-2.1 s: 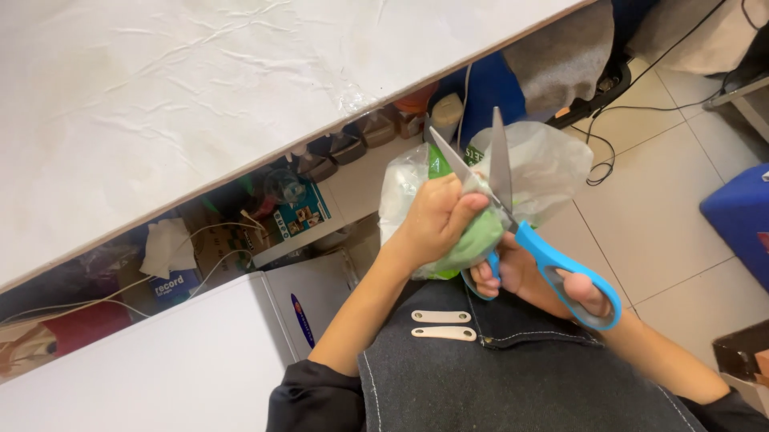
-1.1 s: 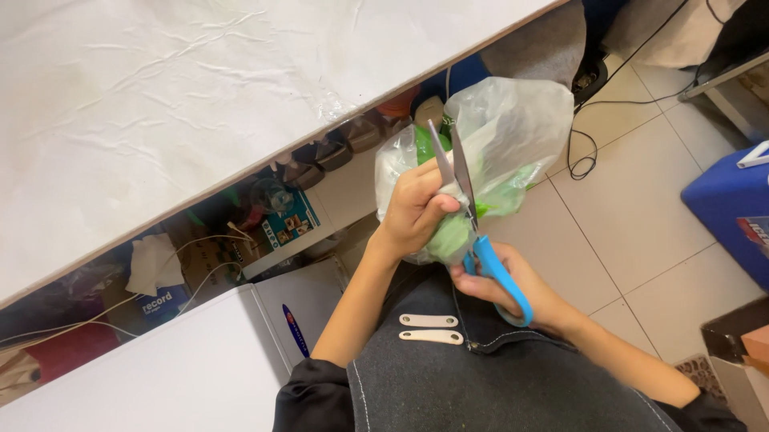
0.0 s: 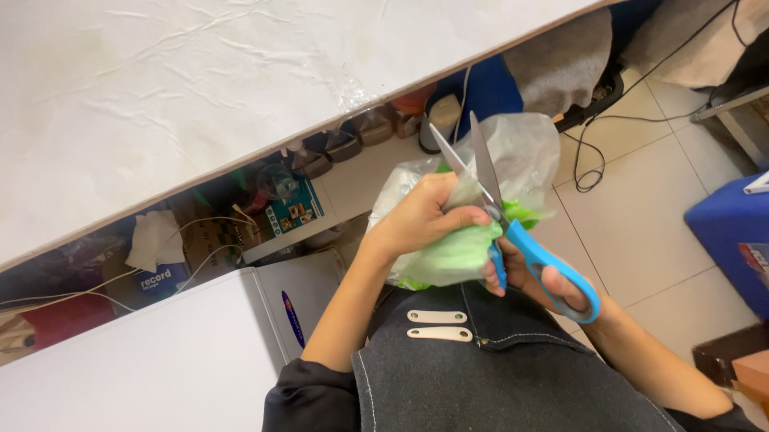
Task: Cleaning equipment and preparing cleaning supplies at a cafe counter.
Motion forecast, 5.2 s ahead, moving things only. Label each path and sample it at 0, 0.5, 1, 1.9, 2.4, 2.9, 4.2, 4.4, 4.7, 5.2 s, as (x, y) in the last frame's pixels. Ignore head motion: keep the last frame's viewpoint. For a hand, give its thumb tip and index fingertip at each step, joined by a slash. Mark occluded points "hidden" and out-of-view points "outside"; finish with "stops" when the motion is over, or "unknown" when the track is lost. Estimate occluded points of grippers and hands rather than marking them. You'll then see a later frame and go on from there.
blue-handled scissors: (509, 230) (499, 230) (524, 211) (464, 30) (472, 28) stops
green and clear bag of white powder: (433, 240) (427, 242) (426, 239) (395, 252) (357, 259) (311, 245) (429, 229) (445, 253) (397, 169) (602, 296)
empty green and translucent plastic bag: (514, 166) (507, 170) (497, 172) (445, 155) (529, 104) hidden (286, 19) stops
left hand: (487, 221)/(485, 208) (488, 227)/(494, 210) (472, 226)/(471, 196) (402, 219)/(410, 151) (326, 227)/(297, 150) (234, 224)/(230, 190) (442, 239)/(433, 199) (455, 238)/(452, 195) (435, 184)/(436, 168) (546, 361)/(522, 296)
right hand: (559, 274)/(484, 254) (525, 272)/(483, 262) (564, 253)/(507, 251) (486, 62)/(486, 27) (567, 80)/(575, 55) unknown

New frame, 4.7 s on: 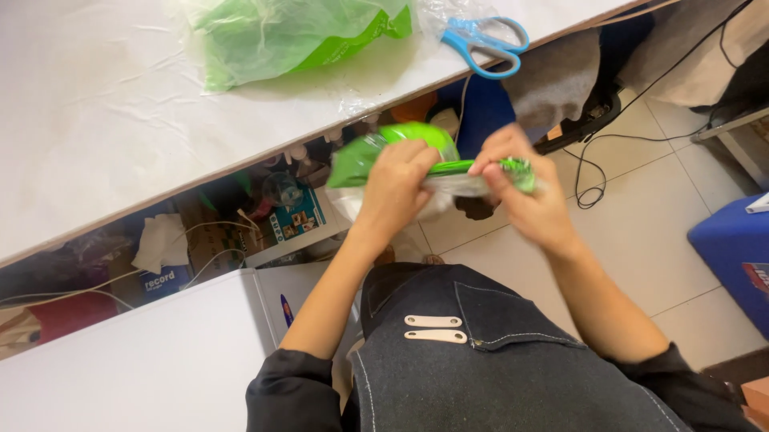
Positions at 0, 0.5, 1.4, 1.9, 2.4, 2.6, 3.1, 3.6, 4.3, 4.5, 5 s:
green and clear bag of white powder: (402, 168) (598, 284) (579, 326) (591, 322) (489, 162) (470, 154) (491, 168) (505, 192) (601, 240) (613, 250) (606, 216)
left hand: (439, 183)/(440, 167) (540, 336)/(519, 278) (552, 338)/(565, 323) (578, 275)/(585, 252) (481, 175)/(493, 150) (486, 166)/(483, 138) (486, 154)/(484, 144) (508, 178)/(506, 169) (585, 245)/(626, 235) (601, 257)/(642, 252) (602, 229)/(615, 197)
right hand: (483, 181)/(479, 180) (480, 228)/(468, 220) (583, 290)/(571, 269) (592, 269)/(604, 248) (503, 202)/(516, 165) (495, 186)/(508, 142) (487, 188)/(504, 159) (509, 197)/(521, 184) (599, 259)/(614, 254) (617, 273)/(632, 267) (617, 238)/(629, 233)

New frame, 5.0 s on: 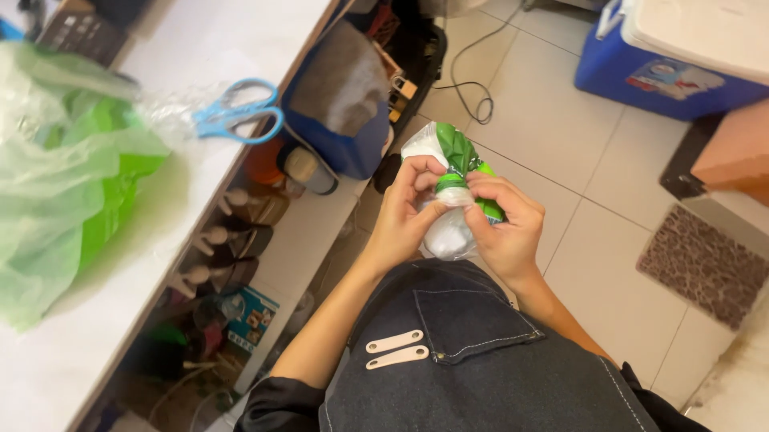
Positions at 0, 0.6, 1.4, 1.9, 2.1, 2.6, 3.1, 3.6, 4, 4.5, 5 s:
green and clear bag of white powder: (447, 190) (328, 229) (266, 300) (282, 204) (277, 297) (348, 266) (296, 296) (313, 293) (277, 260) (238, 163) (219, 149)
left hand: (452, 202)/(443, 170) (325, 222)/(312, 209) (257, 280)/(248, 270) (233, 333)/(232, 324) (298, 260)/(220, 255) (327, 269)/(326, 264) (294, 288)/(282, 278) (290, 282)/(280, 274) (257, 260)/(214, 254) (256, 194)/(227, 182) (251, 162)/(233, 147)
right hand: (468, 202)/(473, 193) (340, 221)/(334, 207) (275, 264)/(269, 266) (290, 170)/(293, 170) (280, 250)/(276, 247) (320, 208)/(325, 206) (294, 269)/(278, 268) (298, 272)/(277, 264) (282, 243)/(279, 237) (250, 137)/(251, 138) (205, 111)/(204, 106)

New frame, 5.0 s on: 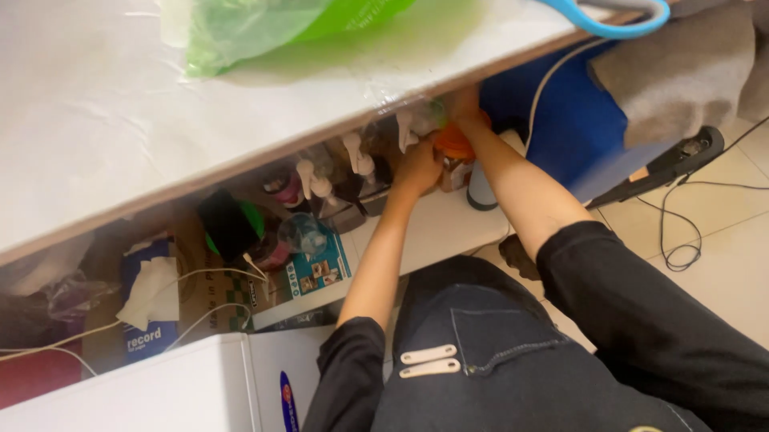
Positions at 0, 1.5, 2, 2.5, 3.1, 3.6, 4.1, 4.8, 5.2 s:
empty green and translucent plastic bag: (300, 24) (310, 44) (284, 55) (362, 58) (352, 137) (360, 146) (376, 261) (410, 238) (465, 184)
left hand: (441, 150)/(436, 127) (339, 77)/outside (305, 118)/(288, 6) (358, 89)/outside (355, 77)/(345, 65) (327, 203)/(309, 178) (345, 252)/(360, 243) (380, 221)/(399, 202) (488, 188)/(460, 145)
right hand: (440, 81)/(442, 77) (433, 78)/(431, 69) outside (363, 33)/(360, 33) (395, 145)/(366, 38) (416, 120)/(410, 104) (393, 289)/(371, 265) (395, 225)/(392, 221) (484, 142)/(480, 169)

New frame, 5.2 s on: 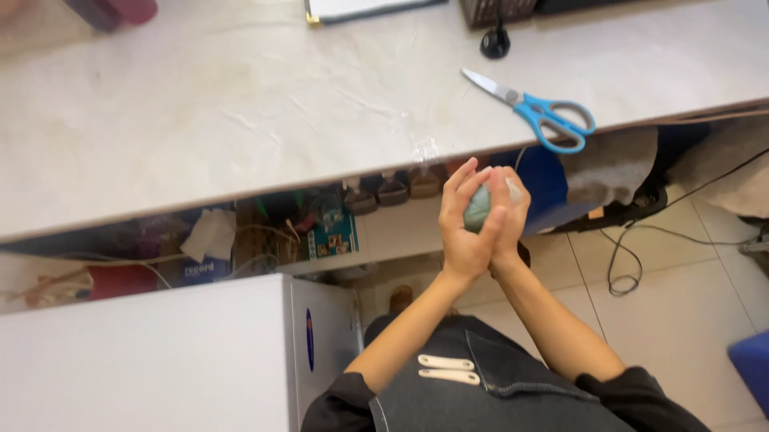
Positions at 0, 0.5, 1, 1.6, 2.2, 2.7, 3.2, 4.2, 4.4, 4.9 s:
blue-handled scissors: (531, 110) (531, 110) (531, 110) (580, 91) (610, 24) (613, 20) (612, 33) (642, 36) (638, 33) (633, 29)
empty green and translucent plastic bag: (484, 204) (492, 138) (449, 64) outside outside outside outside outside outside outside
left hand: (502, 210)/(487, 174) (537, 132)/(497, 126) (462, 61)/(469, 5) outside outside outside outside outside outside outside
right hand: (504, 174)/(497, 195) (551, 104)/(512, 73) (478, 90)/(475, 67) (584, 122)/(599, 97) (618, 56)/(620, 30) (619, 55)/(621, 31) (620, 66)/(622, 43) (658, 62)/(652, 39) (658, 58)/(654, 34) (641, 69)/(645, 21)

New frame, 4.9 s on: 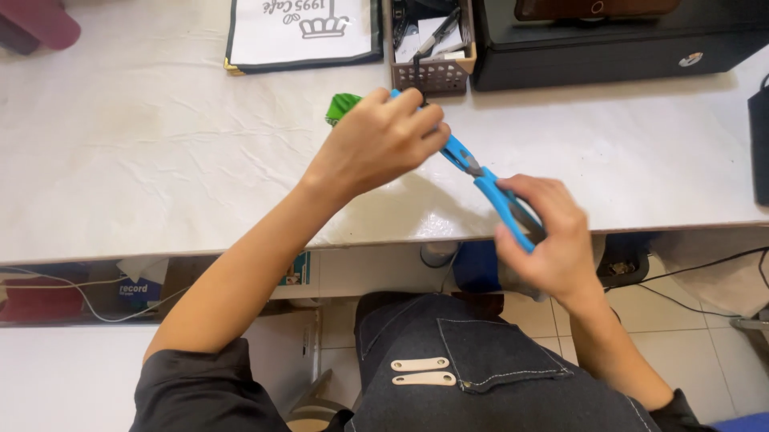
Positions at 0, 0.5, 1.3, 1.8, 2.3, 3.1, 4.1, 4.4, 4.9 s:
blue-handled scissors: (490, 186) (506, 171) (504, 143) (454, 71) (408, 26) (456, 42) stops
empty green and translucent plastic bag: (342, 108) (400, 92) (500, 87) (337, 79) (369, 89) (452, 138) (607, 309) (723, 366) outside
blue scissor sheath: (447, 144) (530, 70) (552, 103) outside outside outside outside outside hidden
black receipt printer: (761, 144) (761, 144) (761, 144) (761, 144) (761, 144) (761, 144) (761, 144) (761, 144) outside
left hand: (426, 130)/(429, 127) (493, 119)/(518, 119) (538, 86)/(550, 61) (336, 33)/(344, 33) (391, 77)/(384, 76) (407, 102)/(445, 111) (584, 244)/(625, 275) (724, 291)/(724, 258) outside
right hand: (502, 225)/(506, 177) (484, 144)/(535, 96) (493, 133)/(520, 103) (429, 121)/(465, 48) (395, 53)/outside (398, 187)/(425, 128) (597, 277)/(600, 288) (724, 329)/(704, 339) outside

